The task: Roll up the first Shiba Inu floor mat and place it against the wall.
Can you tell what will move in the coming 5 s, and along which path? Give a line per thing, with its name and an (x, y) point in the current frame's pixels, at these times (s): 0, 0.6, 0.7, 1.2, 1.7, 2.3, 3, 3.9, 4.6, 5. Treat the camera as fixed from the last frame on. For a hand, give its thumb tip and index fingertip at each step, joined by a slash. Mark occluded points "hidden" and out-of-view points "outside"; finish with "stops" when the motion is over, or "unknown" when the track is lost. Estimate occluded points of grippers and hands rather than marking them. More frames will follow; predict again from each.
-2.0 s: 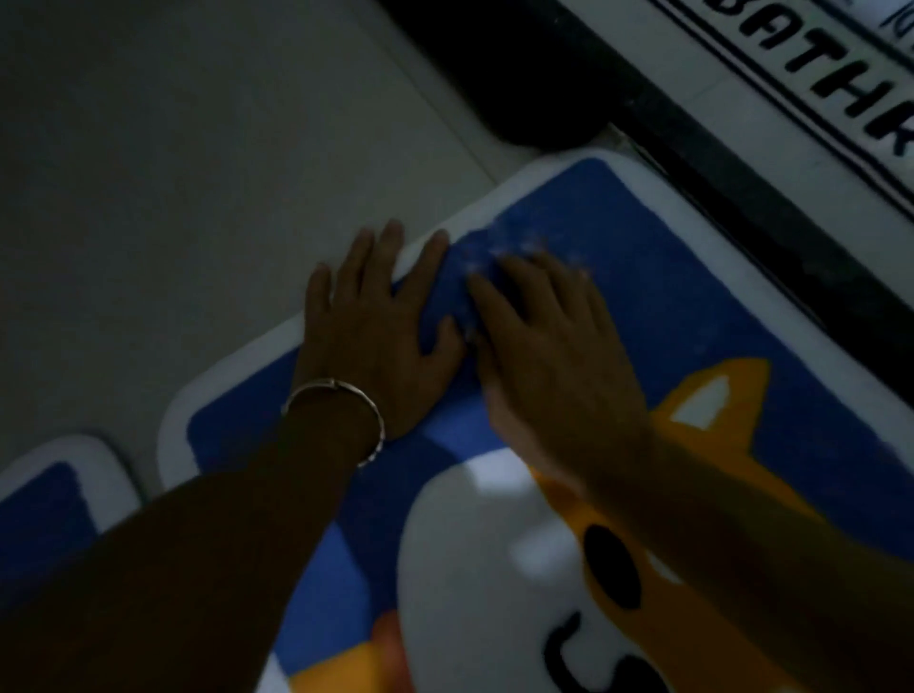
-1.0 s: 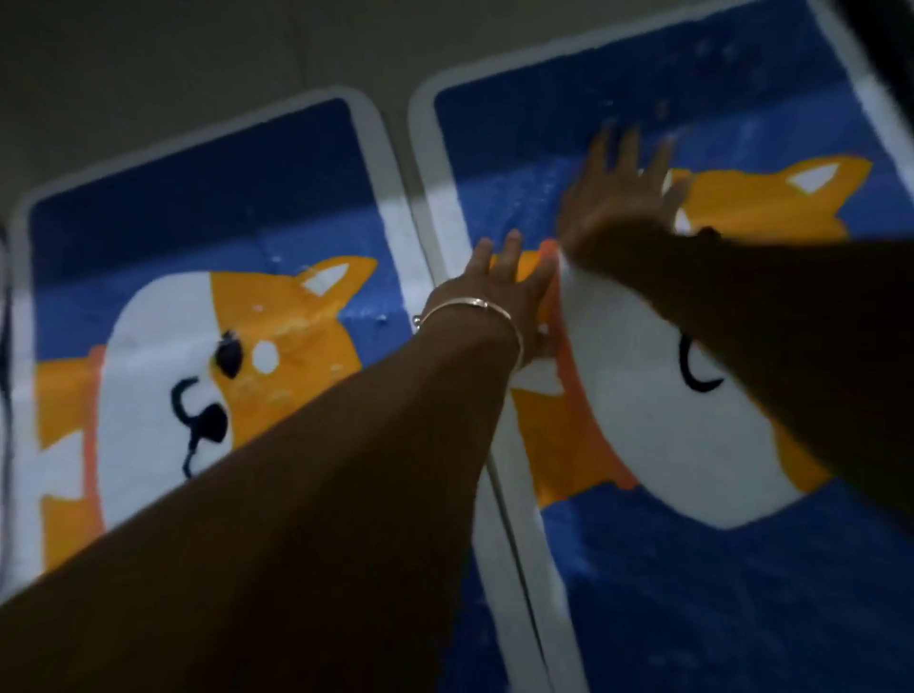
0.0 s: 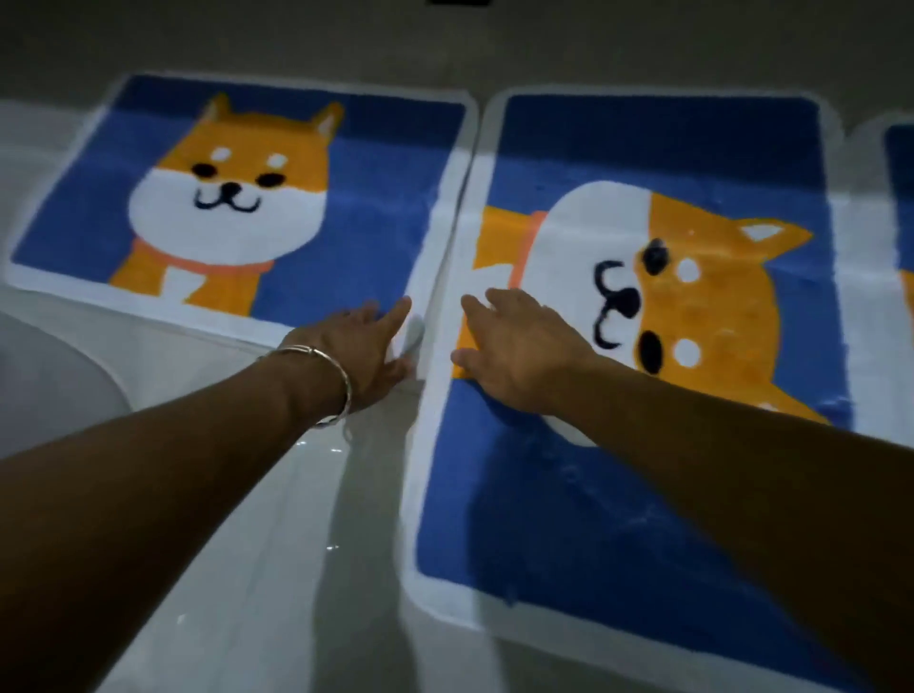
blue Shiba Inu floor mat with black backing: (246, 207) (246, 207) (243, 214) (248, 209) (232, 217) (382, 205) (446, 228) (449, 249) (448, 246) (451, 241)
left hand: (413, 359)/(405, 287) (313, 373)/(302, 306) (304, 373)/(293, 311) (331, 362)/(315, 299) (303, 341)/(302, 315) (379, 329)/(396, 269) (345, 424)/(332, 410) (473, 407)/(476, 377) (445, 463)/(454, 434) (463, 386)/(467, 360)
right hand: (452, 344)/(465, 288) (393, 356)/(379, 319) (392, 331)/(382, 314) (385, 318)/(377, 309) (346, 331)/(317, 286) (548, 261)/(536, 260) (533, 457)/(519, 402) (535, 413)/(513, 380) (540, 406)/(541, 410) (548, 379)/(548, 370)

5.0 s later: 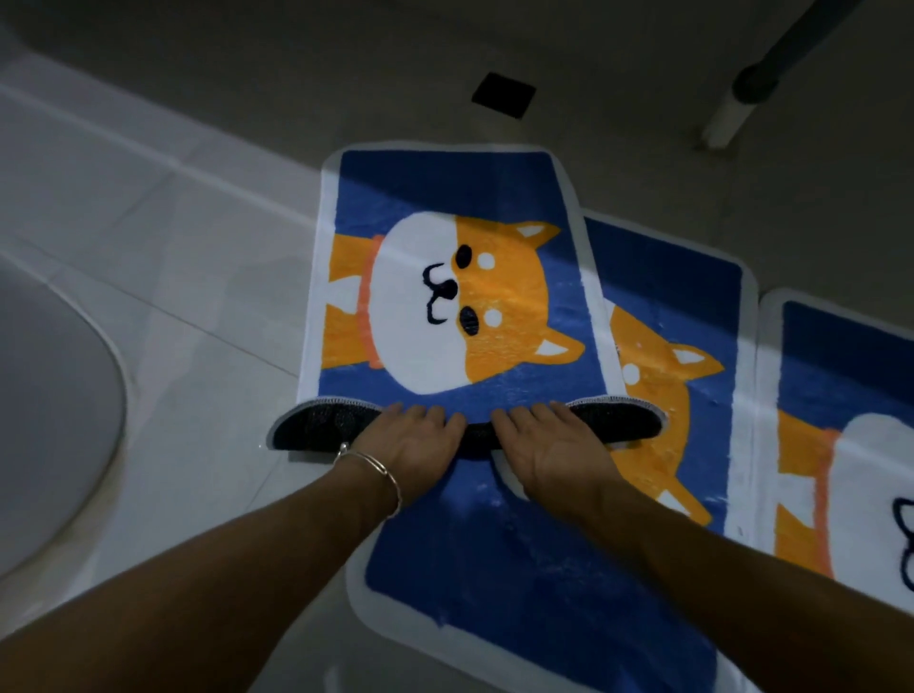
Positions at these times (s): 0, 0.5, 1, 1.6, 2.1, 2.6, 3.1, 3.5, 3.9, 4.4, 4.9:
blue Shiba Inu floor mat with black backing: (457, 307) (457, 315) (455, 336) (457, 347) (458, 359) (456, 360) (453, 367) (453, 371) (452, 375) (452, 381) (458, 400)
left hand: (447, 431)/(453, 409) (431, 460)/(437, 424) (446, 451)/(446, 438) (441, 476)/(457, 432) (441, 490)/(459, 450) (421, 491)/(439, 453) (422, 492)/(438, 455) (435, 465)/(450, 431) (434, 471)/(454, 428) (439, 474)/(457, 428) (449, 486)/(465, 433)
right hand: (515, 440)/(515, 432) (480, 443)/(485, 431) (495, 479)/(492, 451) (501, 485)/(503, 467) (501, 498)/(497, 480) (500, 482)/(498, 453) (495, 472)/(487, 440) (493, 474)/(486, 437) (490, 467)/(484, 435) (491, 471)/(484, 432) (497, 496)/(483, 445)

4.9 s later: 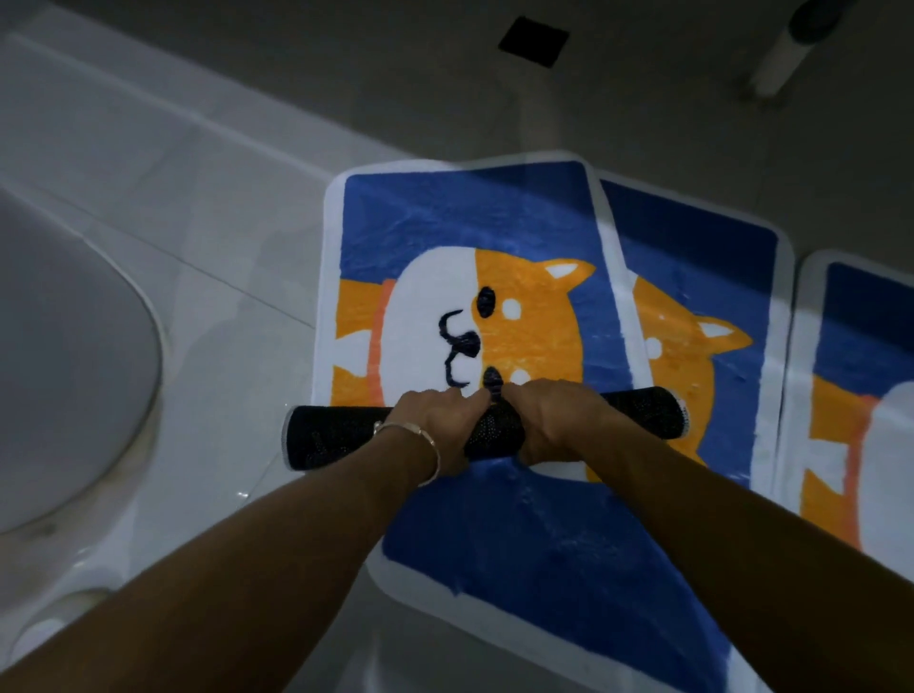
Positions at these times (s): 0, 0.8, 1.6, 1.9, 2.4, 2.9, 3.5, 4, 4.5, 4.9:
blue Shiba Inu floor mat with black backing: (480, 357) (481, 367) (473, 368) (473, 373) (473, 373) (468, 363) (481, 311) (548, 306) (541, 412) (537, 403)
left hand: (470, 440)/(486, 390) (469, 442)/(485, 388) (474, 438)/(473, 392) (467, 452)/(472, 384) (472, 444)/(483, 381) (465, 431)/(481, 351) (465, 354)/(469, 301) (517, 342)/(532, 288) (517, 479)/(546, 414) (525, 466)/(539, 413)
right hand: (516, 451)/(504, 402) (515, 445)/(505, 394) (528, 456)/(520, 401) (524, 434)/(506, 391) (515, 434)/(505, 387) (518, 414)/(494, 357) (543, 343)/(525, 303) (616, 347)/(604, 291) (582, 494)/(571, 427) (583, 476)/(567, 403)

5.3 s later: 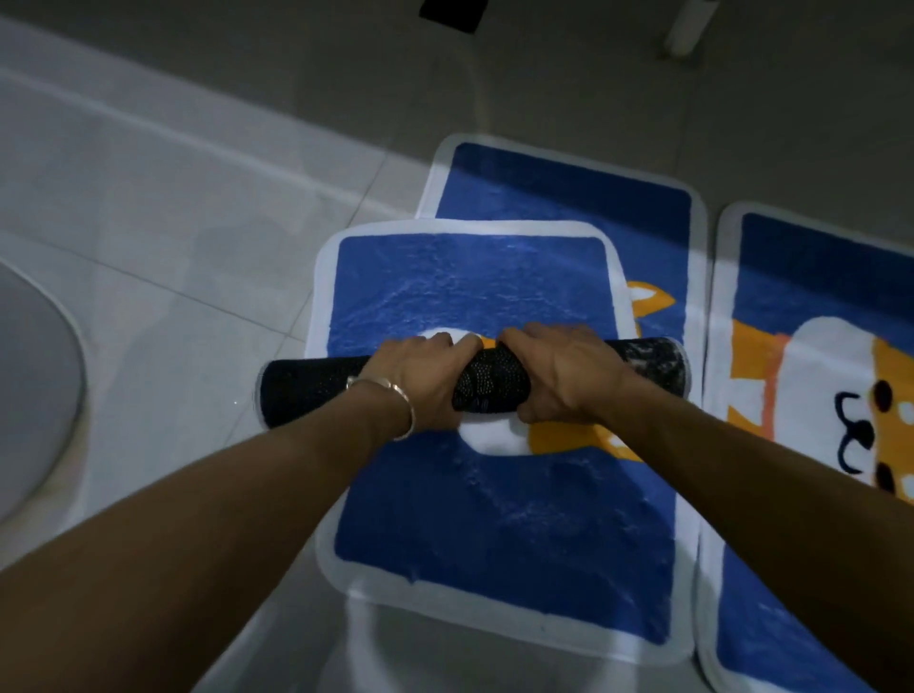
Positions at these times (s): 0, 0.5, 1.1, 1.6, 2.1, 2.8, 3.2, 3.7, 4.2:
blue Shiba Inu floor mat with black backing: (476, 354) (469, 351) (462, 341) (458, 354) (454, 364) (445, 376) (452, 387) (473, 338) (479, 319)
left hand: (470, 398)/(474, 342) (462, 397)/(482, 320) (456, 384)/(469, 309) (448, 391)/(461, 326) (442, 398)/(467, 326) (429, 389)/(455, 321) (426, 399)/(466, 321) (428, 346)/(430, 239) (517, 261)/(433, 226)
right hand: (513, 404)/(498, 346) (505, 406)/(499, 348) (493, 391)/(483, 320) (493, 407)/(476, 324) (488, 412)/(472, 337) (460, 428)/(458, 345) (457, 421)/(461, 361) (471, 365)/(472, 339) (459, 330)/(453, 305)

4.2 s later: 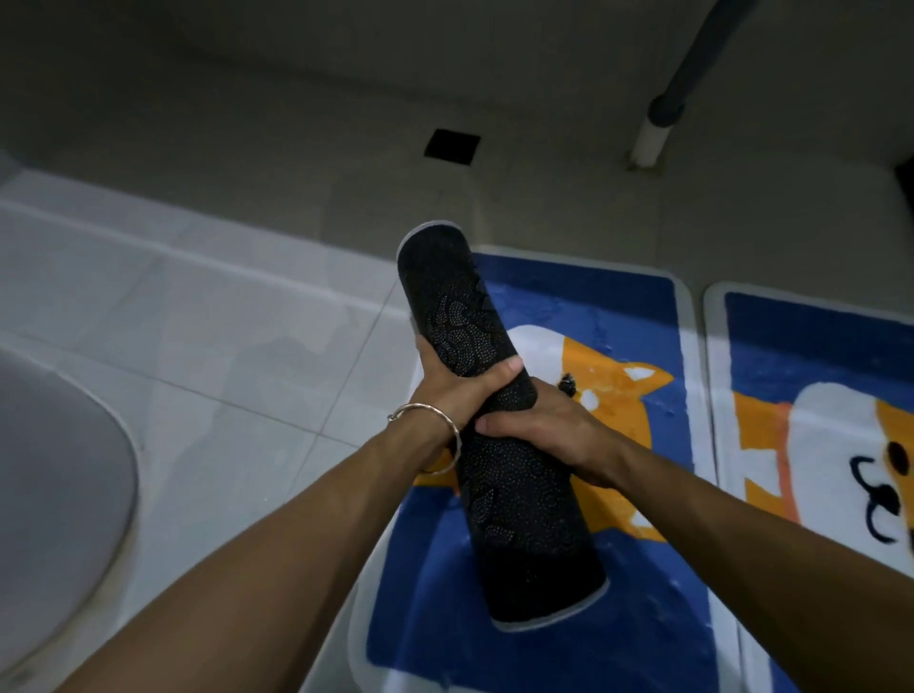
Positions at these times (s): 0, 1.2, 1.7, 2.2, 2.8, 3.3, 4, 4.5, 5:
blue Shiba Inu floor mat with black backing: (493, 414) (504, 412) (599, 390) (638, 342) (608, 385) (589, 381) (573, 324) (686, 285) (860, 299)
left hand: (522, 362)/(447, 333) (531, 368)/(491, 329) (597, 332)/(583, 319) (538, 220)/(598, 273) (619, 288)/(598, 360) (604, 413)/(597, 381) (618, 341)/(591, 327) (708, 317)/(680, 296) (850, 344)/(838, 320)
right hand: (476, 427)/(469, 403) (481, 423)/(493, 370) (571, 376)/(576, 339) (647, 395)/(663, 308) (686, 387)/(652, 309) (642, 360)/(654, 279) (577, 419)/(600, 334) (682, 402)/(702, 347) (839, 378)/(882, 341)

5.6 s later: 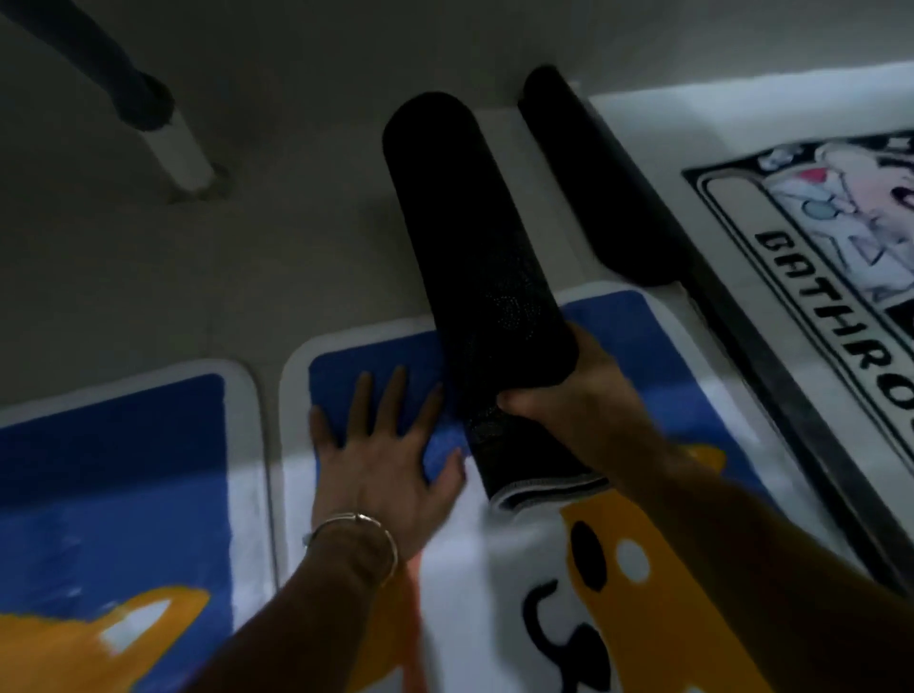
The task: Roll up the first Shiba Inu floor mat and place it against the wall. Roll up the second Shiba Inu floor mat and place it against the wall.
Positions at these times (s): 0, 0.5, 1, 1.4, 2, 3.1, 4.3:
blue Shiba Inu floor mat with black backing: (493, 300) (494, 271) (536, 244) (538, 199) (547, 167) (567, 215) (567, 215)
left hand: (462, 450)/(436, 400) (451, 410)/(444, 358) (474, 294)/(472, 241) (485, 282)/(478, 230) (484, 279)/(476, 230) (474, 278)/(470, 234) outside/(295, 653)
right hand: (501, 392)/(535, 314) (494, 346)/(535, 290) (524, 302)/(567, 260) (529, 241)/(574, 199) (543, 214)/(579, 143) (508, 363)/(514, 332) (287, 584)/(310, 491)

